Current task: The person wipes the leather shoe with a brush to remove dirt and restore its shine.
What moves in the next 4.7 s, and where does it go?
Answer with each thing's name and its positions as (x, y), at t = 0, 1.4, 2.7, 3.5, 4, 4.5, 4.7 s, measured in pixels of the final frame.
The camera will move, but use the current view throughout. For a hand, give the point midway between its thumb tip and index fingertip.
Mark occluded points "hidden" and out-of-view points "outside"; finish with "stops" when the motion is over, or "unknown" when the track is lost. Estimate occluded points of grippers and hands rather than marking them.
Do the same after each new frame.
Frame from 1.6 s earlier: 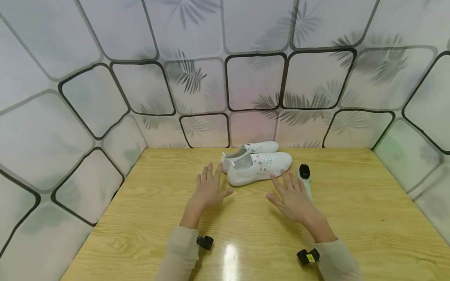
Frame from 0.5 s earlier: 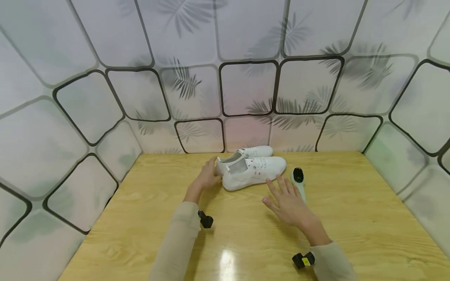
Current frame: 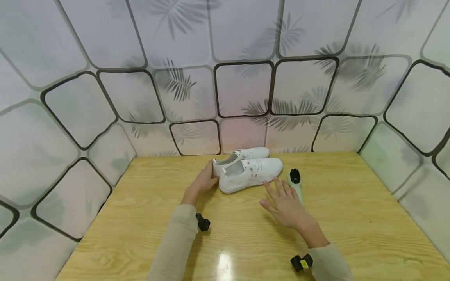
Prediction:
white leather shoe: (239, 155) (218, 167) (193, 184) (179, 196) (179, 200) (196, 210) (207, 207)
left hand: (216, 167) (205, 183) (173, 200) (155, 206) (154, 206) (169, 209) (179, 207)
right hand: (263, 190) (269, 197) (279, 193) (284, 194) stops

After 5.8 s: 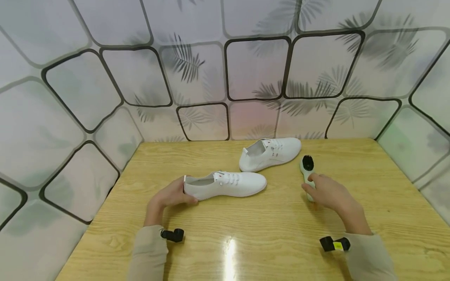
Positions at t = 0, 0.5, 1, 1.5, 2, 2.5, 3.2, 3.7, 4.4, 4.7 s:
white leather shoe: (224, 186) (235, 176) (255, 187) (257, 188) (258, 187) (258, 181) (258, 177) stops
pale green shoe brush: (308, 173) (308, 173) (308, 173) (308, 173) (308, 173) (308, 173) (307, 171) (307, 172) (310, 169) (312, 159)
left hand: (198, 192) (210, 182) (225, 185) (229, 190) (228, 190) (228, 189) (228, 186) (228, 185) (227, 182) (227, 179)
right hand: (304, 184) (308, 183) (314, 182) (314, 183) (312, 181) (312, 183) (309, 180) (311, 179) (316, 181) (316, 165)

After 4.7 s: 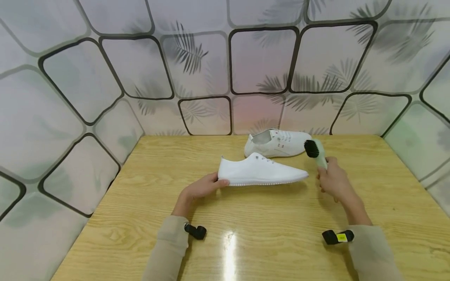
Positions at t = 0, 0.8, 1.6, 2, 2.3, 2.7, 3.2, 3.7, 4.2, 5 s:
pale green shoe brush: (319, 157) (251, 155) (234, 172) (242, 170) (238, 173) (239, 170) (233, 170) (235, 173) (242, 172) (245, 170)
right hand: (321, 162) (259, 160) (242, 174) (247, 174) (244, 176) (245, 174) (242, 174) (243, 176) (248, 174) (251, 175)

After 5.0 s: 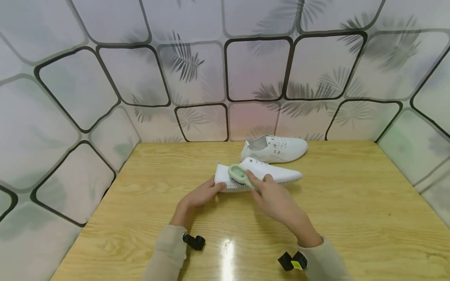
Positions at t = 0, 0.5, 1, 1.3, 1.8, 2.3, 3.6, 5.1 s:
right hand: (247, 181) (251, 182) (249, 183) (249, 182) (249, 182) (250, 183) (258, 182) (250, 185)

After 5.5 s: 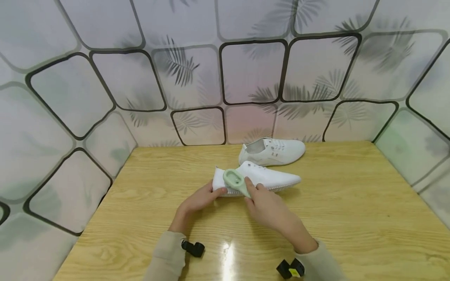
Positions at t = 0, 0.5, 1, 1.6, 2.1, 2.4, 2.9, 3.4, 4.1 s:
pale green shoe brush: (237, 183) (241, 183) (246, 177) (238, 182) (238, 186) (235, 184) (237, 185) (245, 180) (245, 180)

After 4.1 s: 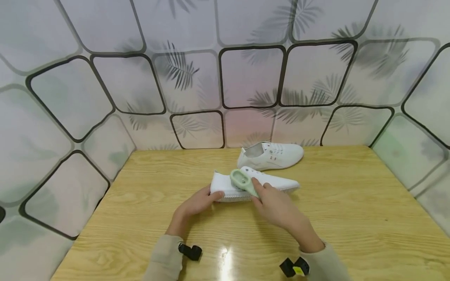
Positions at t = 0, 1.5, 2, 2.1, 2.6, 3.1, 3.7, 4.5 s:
pale green shoe brush: (244, 183) (239, 186) (237, 189) (240, 187) (242, 186) (243, 185) (238, 188) (239, 187)

